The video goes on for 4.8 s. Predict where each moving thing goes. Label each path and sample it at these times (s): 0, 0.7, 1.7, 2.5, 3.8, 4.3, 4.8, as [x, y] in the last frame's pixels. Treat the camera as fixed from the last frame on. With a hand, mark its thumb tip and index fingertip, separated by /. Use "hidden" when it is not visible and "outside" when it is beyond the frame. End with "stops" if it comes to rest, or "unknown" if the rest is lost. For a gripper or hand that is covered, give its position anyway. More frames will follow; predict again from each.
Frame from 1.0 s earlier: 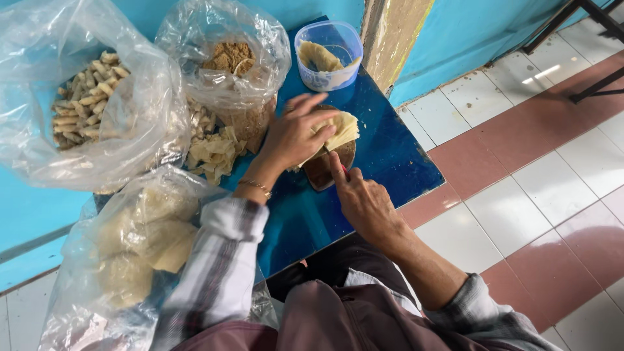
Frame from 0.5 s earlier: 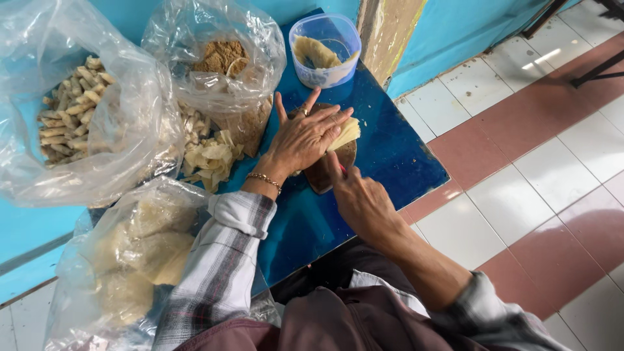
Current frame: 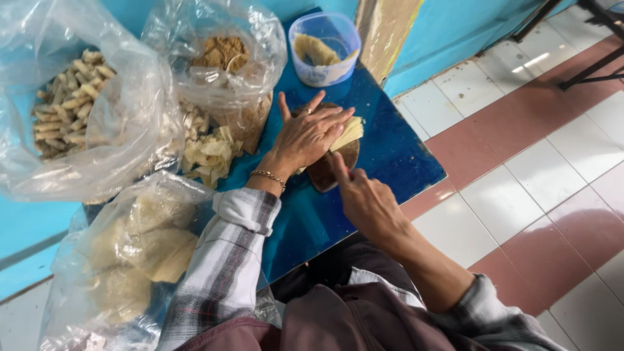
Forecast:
red-handled knife: [333, 158] hidden [400, 139] stops
stack of pale yellow pastry wrappers: [349, 131] [348, 137] [354, 135] [386, 207] [340, 334] [344, 338] [346, 339]
smaller stack of pale yellow pastry wrappers: hidden [315, 159] [313, 153] [315, 231] [306, 301] hidden hidden
left hand: [343, 126]/[353, 112] [328, 124]/[311, 101] [319, 163]/[307, 144] [312, 243]/[307, 217] [309, 278]/[317, 255] [314, 273]/[323, 261] [315, 274]/[324, 264]
right hand: [352, 187]/[339, 148] [433, 185]/[430, 153] [349, 144]/[341, 115] [384, 207]/[361, 166] [356, 334]/[310, 313] [356, 342]/[311, 312] [358, 342]/[313, 316]

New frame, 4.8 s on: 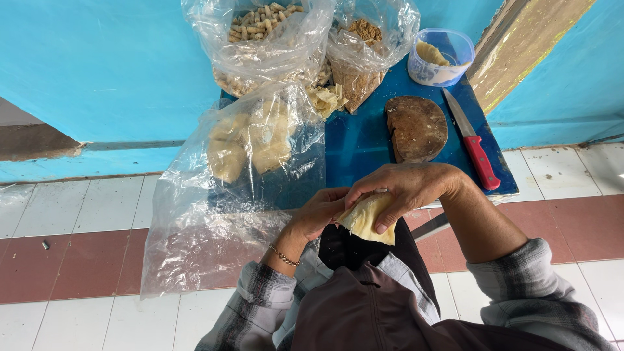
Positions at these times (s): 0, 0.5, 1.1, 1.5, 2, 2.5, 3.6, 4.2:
stack of pale yellow pastry wrappers: [371, 218] [373, 219] [375, 219] [376, 220] [376, 220] [377, 220] [378, 211] [359, 233]
right hand: [377, 235]/[346, 207] [380, 235]/[350, 209] [382, 236]/[351, 209] [383, 236]/[351, 209] [383, 237]/[352, 209] [383, 238]/[351, 210] [384, 227]/[354, 198] [365, 247]/[341, 223]

